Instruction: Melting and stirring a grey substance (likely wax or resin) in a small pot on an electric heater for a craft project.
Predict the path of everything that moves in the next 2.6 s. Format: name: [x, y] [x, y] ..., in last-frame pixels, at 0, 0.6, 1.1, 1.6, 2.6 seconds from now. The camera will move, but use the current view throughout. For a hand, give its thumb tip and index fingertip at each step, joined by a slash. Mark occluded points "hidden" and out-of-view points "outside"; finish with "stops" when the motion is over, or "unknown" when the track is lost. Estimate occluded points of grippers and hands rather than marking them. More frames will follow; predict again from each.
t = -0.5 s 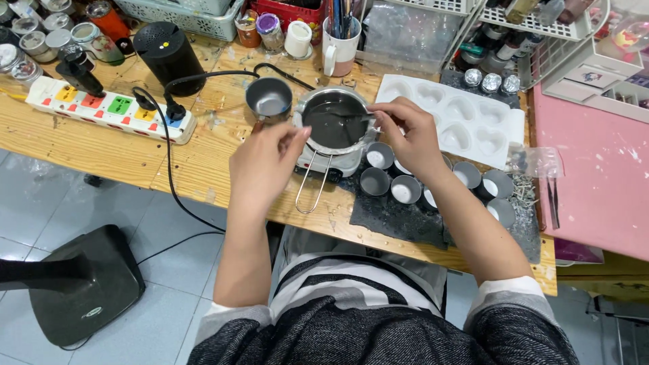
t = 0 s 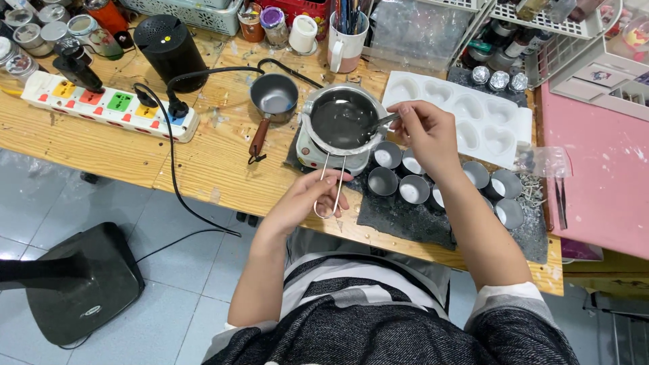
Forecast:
black spoon: [382, 122] [387, 99] [413, 95] [412, 119] [401, 114]
left hand: [332, 178]/[349, 180] [315, 165]/[335, 185] [304, 159]/[327, 180] [303, 160]/[325, 180] [334, 172]/[353, 187]
right hand: [401, 107]/[391, 110] [430, 101]/[421, 99] [470, 97]/[456, 98] [470, 121]/[456, 121] [441, 128]/[431, 126]

